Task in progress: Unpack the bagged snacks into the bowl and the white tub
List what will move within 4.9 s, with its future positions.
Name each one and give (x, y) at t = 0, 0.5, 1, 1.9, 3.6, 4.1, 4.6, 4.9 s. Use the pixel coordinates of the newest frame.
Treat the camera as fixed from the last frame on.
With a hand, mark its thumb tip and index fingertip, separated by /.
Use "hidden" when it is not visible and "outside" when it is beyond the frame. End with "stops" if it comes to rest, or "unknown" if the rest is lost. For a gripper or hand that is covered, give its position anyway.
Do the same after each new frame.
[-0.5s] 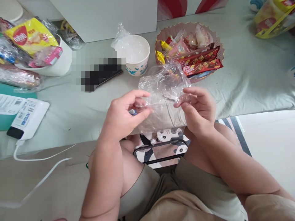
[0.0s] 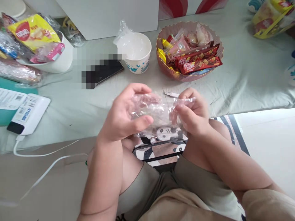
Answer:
clear plastic wrap: (158, 112) (160, 86) (154, 112) (159, 103) hidden hidden (134, 54) (134, 54)
clear plastic wrap: hidden hidden hidden hidden (132, 109) (132, 109) (145, 105) (156, 107)
green-edged cracker pack: hidden hidden hidden hidden (137, 108) (137, 108) (138, 108) (144, 117)
small blue cookie pack: hidden hidden hidden (120, 110) (120, 110) (120, 110) (135, 107) (148, 108)
left hand: (157, 117)/(155, 100) (152, 102)/(151, 95) (127, 94)/(137, 101) (160, 108)/(162, 96) (92, 79)/(105, 90) (92, 86)/(93, 90) (132, 110)/(129, 101) (147, 115)/(141, 110)
right hand: (174, 102)/(179, 106) (171, 103)/(169, 100) (177, 99)/(170, 106) (159, 112)/(155, 101) (120, 32)/(121, 37) (103, 32)/(114, 32) (168, 113)/(168, 111) (162, 116)/(160, 111)

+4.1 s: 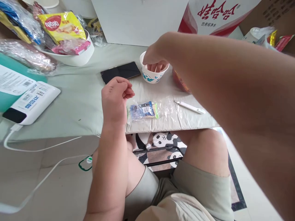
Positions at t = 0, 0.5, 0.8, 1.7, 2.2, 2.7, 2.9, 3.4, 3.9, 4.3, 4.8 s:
clear plastic wrap: (157, 110) (161, 108) (170, 111) (180, 111) (175, 109) (171, 96) (167, 94) (173, 99) (168, 102) (166, 98) (150, 90)
green-edged cracker pack: (153, 110) (155, 109) (158, 119) (175, 123) (172, 110) (171, 94) (168, 93) (172, 96) (168, 99) (166, 96) (150, 93)
small blue cookie pack: (144, 110) (150, 108) (161, 112) (172, 115) (170, 105) (168, 95) (165, 94) (170, 100) (166, 103) (164, 97) (148, 89)
white utility knife: (190, 107) (190, 107) (190, 107) (190, 107) (190, 107) (190, 107) (190, 107) (189, 101) (180, 113) (174, 114) (169, 123)
left hand: (127, 84)/(129, 88) (146, 111)/(143, 103) (160, 117)/(154, 112) (179, 125)/(174, 110) (173, 108)/(168, 100) (171, 102)/(167, 99) (170, 101)/(168, 99) (167, 112)/(170, 110) (163, 115)/(167, 114) (166, 109)/(163, 111) (149, 95)/(143, 93)
right hand: (134, 42)/(142, 43) (179, 118)/(178, 117) (173, 120)/(170, 116) (172, 105)/(168, 101) (176, 109)/(167, 104) (171, 105)/(166, 105) (177, 106)/(173, 102) (190, 109)/(191, 108) (180, 113)/(176, 118) (173, 117)/(171, 128) (165, 125)/(170, 136)

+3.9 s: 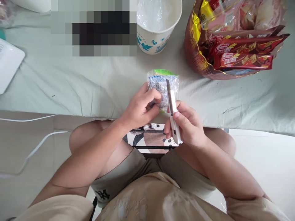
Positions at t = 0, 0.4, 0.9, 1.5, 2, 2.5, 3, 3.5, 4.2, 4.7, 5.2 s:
clear plastic wrap: (162, 89) (158, 82) (128, 65) (168, 95) (184, 96) (160, 89) (170, 93) (173, 87) (165, 72) (141, 76) (113, 86)
green-edged cracker pack: (162, 85) (157, 78) (129, 71) (155, 108) (165, 106) (157, 88) (168, 85) (178, 71) (172, 78) (197, 79) (229, 98)
small blue cookie pack: (160, 89) (156, 80) (129, 62) (160, 100) (162, 100) (152, 79) (159, 90) (167, 86) (178, 90) (168, 88) (183, 104)
white utility knife: (173, 110) (165, 110) (159, 119) (167, 112) (172, 107) stops
left hand: (154, 105)/(157, 106) (157, 98)/(153, 101) (132, 74)/(127, 70) (156, 113)/(161, 67) (158, 99)/(159, 81) (143, 75)/(142, 70) (164, 90)/(149, 79) (164, 81)/(145, 81) (158, 82)/(149, 95) (117, 56)/(112, 83) (80, 43)/(85, 69)
right hand: (172, 111)/(168, 114) (160, 115)/(159, 126) (151, 121)/(157, 134) (175, 102)/(189, 77) (214, 84)/(213, 72) (158, 134)/(159, 130) (176, 102)/(175, 106) (164, 115)/(161, 112) (166, 95)/(179, 70) (188, 84)/(185, 68) (226, 104)/(209, 78)

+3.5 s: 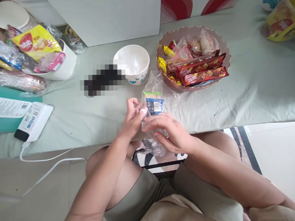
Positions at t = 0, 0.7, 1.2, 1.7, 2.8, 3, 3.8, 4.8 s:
clear plastic wrap: (153, 110) (141, 105) (126, 111) (115, 117) (108, 118) (110, 112) (140, 108) (144, 118)
green-edged cracker pack: (153, 99) (152, 103) (172, 99) (189, 111) (189, 28) (191, 38) (194, 48) (194, 48)
small blue cookie pack: (155, 107) (166, 106) (158, 107) (169, 119) (167, 49) stops
left hand: (148, 106)/(137, 107) (140, 111)/(139, 119) (110, 105)/(110, 119) (90, 96)/(94, 111) (100, 95)/(103, 107) (101, 94)/(102, 107) (108, 100)/(105, 113) (110, 103)/(118, 114)
right hand: (155, 132)/(148, 131) (152, 115)/(160, 94) (167, 103)/(165, 91) (192, 115)/(176, 98) (197, 26)/(185, 20) (189, 45)/(190, 33) unknown

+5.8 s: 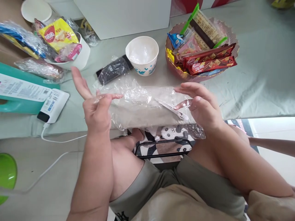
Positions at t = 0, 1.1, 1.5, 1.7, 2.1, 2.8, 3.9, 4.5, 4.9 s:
clear plastic wrap: (150, 106) (156, 103) (153, 123) (156, 118) (164, 96) (158, 99) (154, 98) (156, 97) (157, 94)
left hand: (111, 96)/(118, 95) (121, 98)/(110, 76) (149, 110)/(152, 94) (138, 93)/(133, 84) (148, 90)/(155, 90) (151, 99)/(147, 95) (152, 97)/(147, 93) (142, 88)/(143, 96) (148, 93)/(146, 89)
right hand: (193, 97)/(181, 88) (206, 87)/(215, 87) (165, 120)/(165, 96) (159, 112)/(166, 113) (169, 90)/(174, 96) (169, 99)/(166, 87) (161, 97)/(166, 86) (172, 88)/(169, 95) (160, 97)/(163, 92)

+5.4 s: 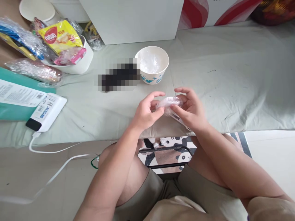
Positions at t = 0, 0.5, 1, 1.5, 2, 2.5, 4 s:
clear plastic wrap: (168, 103) (151, 53) hidden hidden hidden hidden hidden
white paper cup with teal print: (152, 65) (152, 65) (148, 67) (260, 33) (274, 31) stops
white tub with snack bags: (70, 60) (70, 60) (70, 60) (70, 60) (70, 60) (72, 61) (166, 68)
black smartphone: (120, 77) (120, 77) (120, 77) (120, 77) (120, 77) (120, 77) (135, 89)
left hand: (166, 108)/(166, 96) (150, 94)/(151, 98) (151, 92)/(152, 98) (159, 91)/(161, 100) (136, 86)/(136, 97) (82, 96)/(82, 108) (128, 92)/(125, 85)
right hand: (169, 104)/(175, 91) (162, 52)/(151, 45) (140, 82)/(146, 75) (258, 42)/(261, 35) (176, 61)/(167, 56) (61, 69)/(61, 69) (172, 73)/(174, 74)

